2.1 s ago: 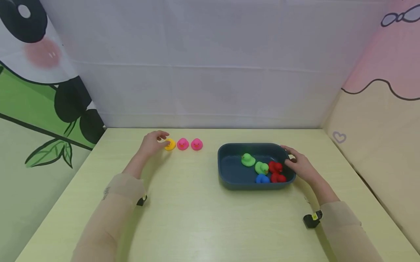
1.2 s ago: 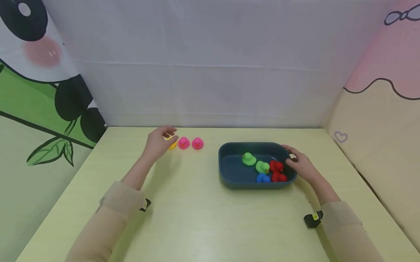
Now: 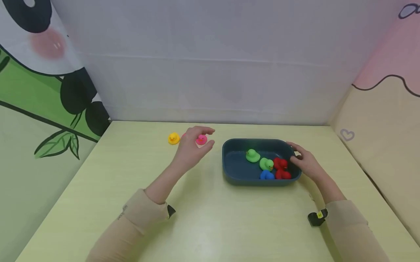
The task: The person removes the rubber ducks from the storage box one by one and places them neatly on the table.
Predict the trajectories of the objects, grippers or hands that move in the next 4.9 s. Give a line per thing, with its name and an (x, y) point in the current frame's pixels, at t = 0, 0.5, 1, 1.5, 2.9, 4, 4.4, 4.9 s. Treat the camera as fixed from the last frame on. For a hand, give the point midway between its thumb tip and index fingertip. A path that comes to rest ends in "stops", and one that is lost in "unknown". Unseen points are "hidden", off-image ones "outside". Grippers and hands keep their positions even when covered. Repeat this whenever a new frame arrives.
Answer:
left hand: (207, 135) (226, 144) (235, 148) (247, 154) (265, 174) (262, 173) (262, 170) (260, 168)

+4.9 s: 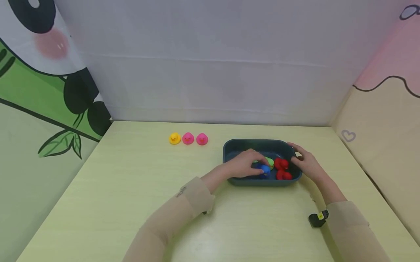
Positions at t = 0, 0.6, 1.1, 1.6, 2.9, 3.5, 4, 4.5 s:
blue rubber duck: (264, 170) (256, 165) (248, 158) (243, 154) (201, 147) (181, 138) (170, 136) (164, 135)
left hand: (259, 169) (251, 162) (243, 156) (237, 151) (192, 144) (173, 134) (163, 132) (158, 131)

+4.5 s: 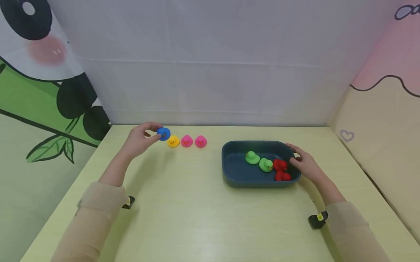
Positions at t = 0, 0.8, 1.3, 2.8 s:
blue rubber duck: (163, 134) (159, 137) (158, 141) (159, 142)
left hand: (157, 130) (153, 135) (152, 138) (147, 136)

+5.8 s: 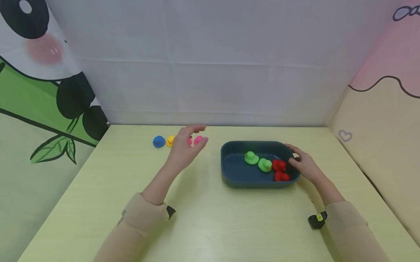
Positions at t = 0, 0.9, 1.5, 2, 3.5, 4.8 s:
left hand: (200, 133) (223, 141) (235, 149) (241, 153) (243, 161) (242, 159)

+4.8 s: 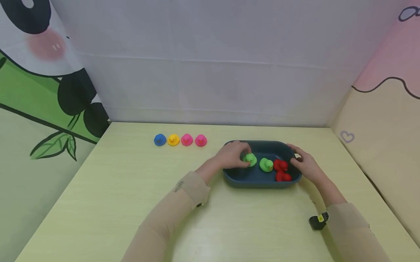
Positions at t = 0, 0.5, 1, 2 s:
green rubber duck: (249, 160) (249, 157) (243, 156) (225, 149)
left hand: (244, 159) (243, 156) (238, 156) (220, 149)

